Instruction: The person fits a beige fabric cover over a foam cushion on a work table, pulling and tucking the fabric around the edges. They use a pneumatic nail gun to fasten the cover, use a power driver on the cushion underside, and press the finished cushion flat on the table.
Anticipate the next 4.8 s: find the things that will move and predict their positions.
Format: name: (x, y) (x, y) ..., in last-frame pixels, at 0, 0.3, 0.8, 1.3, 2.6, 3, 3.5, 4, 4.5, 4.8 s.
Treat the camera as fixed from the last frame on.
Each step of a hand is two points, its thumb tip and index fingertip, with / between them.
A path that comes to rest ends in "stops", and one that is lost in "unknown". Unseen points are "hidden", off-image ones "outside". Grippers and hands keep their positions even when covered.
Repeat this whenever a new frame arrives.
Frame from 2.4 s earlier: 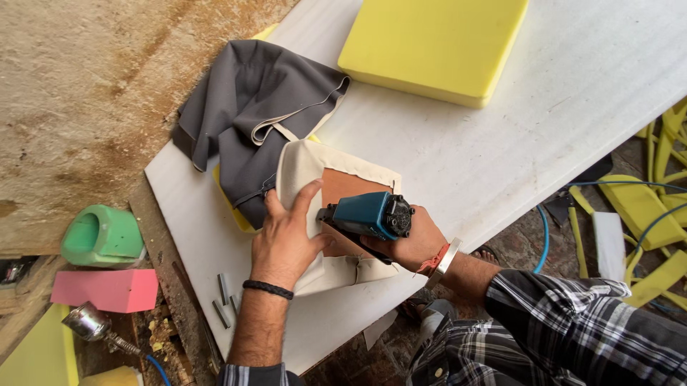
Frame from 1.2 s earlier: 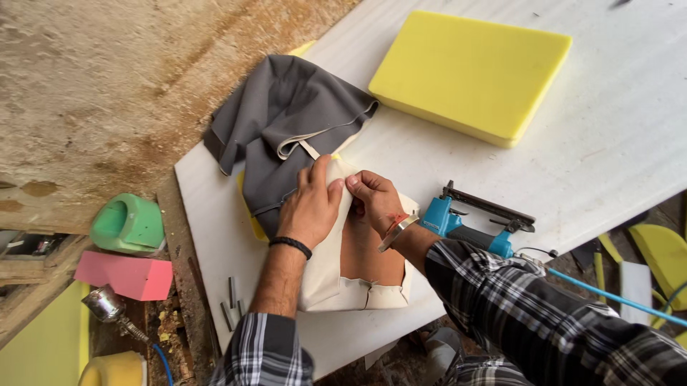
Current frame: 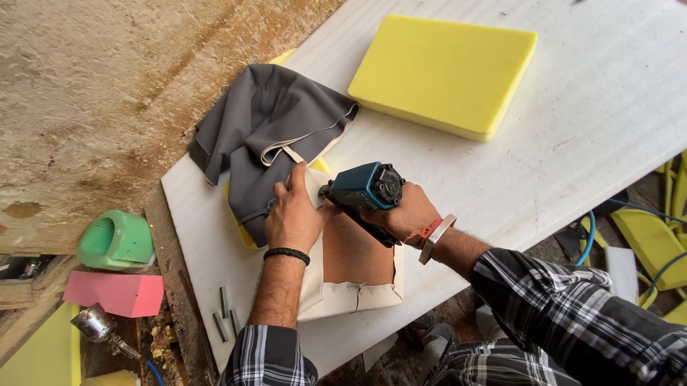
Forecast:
blue pneumatic nail gun: (367, 193) (378, 200) (468, 207) (468, 207) (412, 232) (345, 260) (332, 272) (335, 264) (484, 186) (488, 187)
beige upholstered cushion: (346, 244) (339, 248) (347, 198) (341, 194) (330, 199) (326, 202) (319, 201) (313, 204) (300, 202) (341, 225)
left hand: (339, 207)/(299, 162) (338, 229)/(290, 157) (328, 214)/(308, 177) (318, 264)/(299, 222) (314, 245)/(292, 209) (313, 249)/(287, 214) (307, 247)/(277, 209) (305, 249)/(269, 210) (290, 260)/(253, 233) (340, 287)/(357, 276)
right hand: (365, 215)/(363, 199) (378, 223)/(379, 210) (394, 240)/(399, 225) (323, 248)/(326, 256) (410, 252)/(422, 226) (359, 279)/(362, 275) (344, 291)/(354, 287) (348, 281)/(359, 272) (484, 210)/(477, 171) (480, 171)/(490, 173)

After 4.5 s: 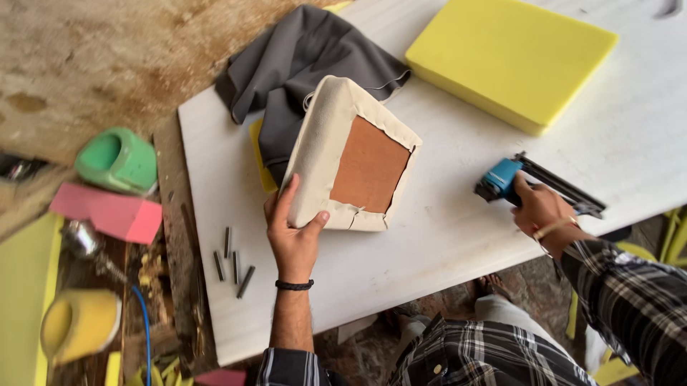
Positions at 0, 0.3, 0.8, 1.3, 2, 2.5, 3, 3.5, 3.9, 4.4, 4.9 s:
blue pneumatic nail gun: (526, 188) (527, 190) (544, 188) stops
beige upholstered cushion: (352, 155) (394, 185) (400, 217) (389, 247) (378, 252) (378, 248) (376, 248) (388, 247) (389, 247) (321, 246) (175, 189)
left hand: (327, 213)/(297, 176) (372, 251)/(394, 244) (392, 287)/(368, 277) (342, 254)/(324, 232) (336, 258)/(304, 241) (339, 256)/(309, 238) (341, 273)/(310, 262) (348, 278)/(321, 274) (345, 285)/(321, 285) (293, 292)/(299, 285) (170, 227)/(189, 220)
right hand: (515, 212)/(518, 173) (520, 173)/(529, 178) (447, 210)/(449, 172) (407, 276)/(415, 283) (426, 224)/(448, 195) (420, 225)/(445, 199) (418, 225)/(447, 216) (440, 256)/(464, 238) (439, 242)/(454, 217) (342, 207)/(355, 168) (282, 220)/(289, 201)

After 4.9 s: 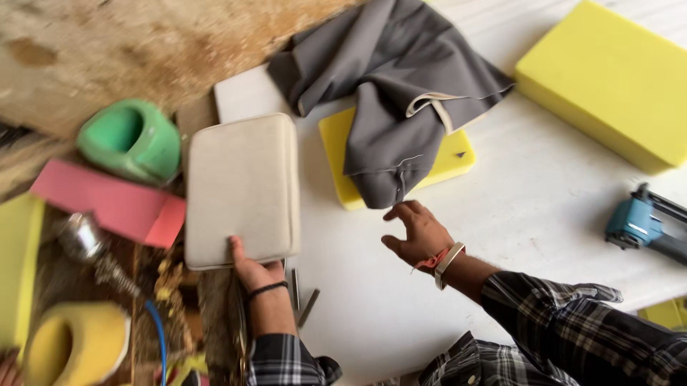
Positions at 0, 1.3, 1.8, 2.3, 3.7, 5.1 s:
beige upholstered cushion: (243, 191) (264, 150) stops
grey and beige cushion cover: (391, 150) (484, 239) (543, 241) (469, 268) (481, 269) (483, 259)
small yellow foam block: (399, 155) (508, 249) outside stops
left hand: (229, 237)/(241, 227) (423, 301)/(393, 280) (468, 292)/(458, 282) (398, 275)/(392, 267) (364, 240)/(355, 225) (386, 299)/(383, 292)
right hand: (385, 241)/(388, 218) (541, 268)/(557, 257) (561, 311)/(541, 253) (556, 267)/(549, 244) (562, 190)/(570, 182) (568, 255)/(570, 247)

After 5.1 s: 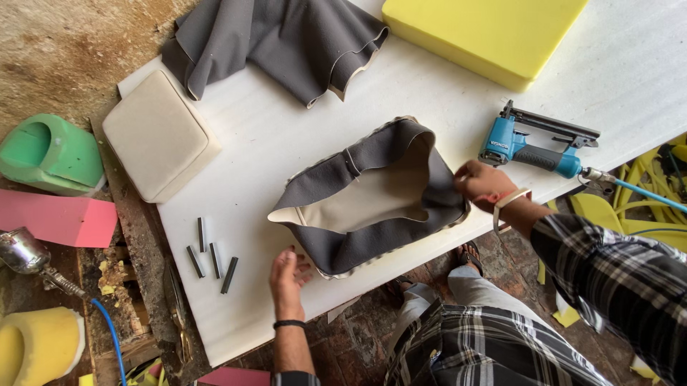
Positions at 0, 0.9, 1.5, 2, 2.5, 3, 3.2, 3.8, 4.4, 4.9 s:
left hand: (291, 253)/(293, 248) (298, 185)/(294, 181) (296, 180)/(294, 179) (293, 175)/(294, 169) (390, 159)/(380, 137) (417, 205)/(403, 197) (416, 205)/(414, 182) (410, 203)/(410, 186) (421, 229)/(410, 217) (425, 243)/(420, 225)
right hand: (452, 182)/(458, 175) (410, 131)/(418, 128) (412, 126)/(416, 124) (409, 126)/(411, 129) (422, 155)/(439, 153) (461, 220)/(451, 227) (451, 230)/(449, 236) (445, 247)/(438, 246) (463, 230)/(459, 239) (465, 223)/(464, 232)

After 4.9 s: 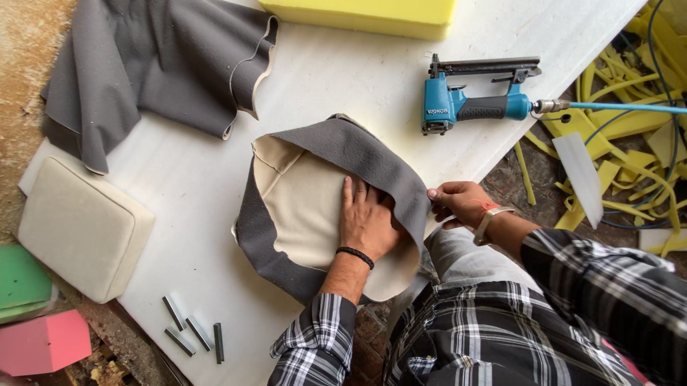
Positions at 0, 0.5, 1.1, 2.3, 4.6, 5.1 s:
grey and beige cushion cover: (331, 208) (332, 212) (337, 209) (332, 206) (279, 209) (279, 209)
left hand: (397, 225)/(386, 208) (383, 219)/(370, 189) (320, 164)/(301, 153) (392, 233)/(398, 198) (455, 179)/(475, 122) (317, 269)/(317, 238)
right hand: (430, 189)/(433, 197) (328, 167)/(334, 130) (348, 128)/(333, 119) (415, 201)/(430, 193) (483, 13)/(410, 28) (285, 109)/(225, 180)

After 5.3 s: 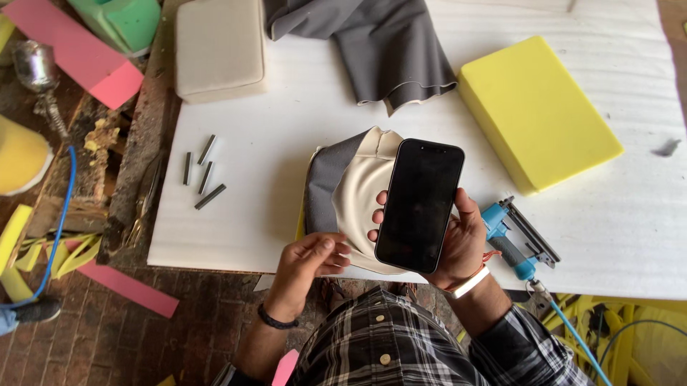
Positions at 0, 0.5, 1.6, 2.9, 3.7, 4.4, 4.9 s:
grey and beige cushion cover: (356, 198) (356, 198) (374, 198) (376, 203) (360, 199) (348, 204) (348, 205)
black smartphone: (419, 206) (451, 227) hidden hidden hidden hidden hidden
left hand: (329, 241)/(343, 239) (360, 226)/(366, 223) (372, 254)/(357, 215) (318, 220)/(305, 220) (301, 177)/(297, 181) (300, 230)/(294, 236) (289, 234)/(291, 238)
right hand: (462, 187)/(397, 176) (499, 213)/(431, 196) (481, 342)/(469, 327) (404, 278)/(405, 274) (305, 155)/(305, 148) (304, 154)/(300, 147) (302, 152)/(297, 148)

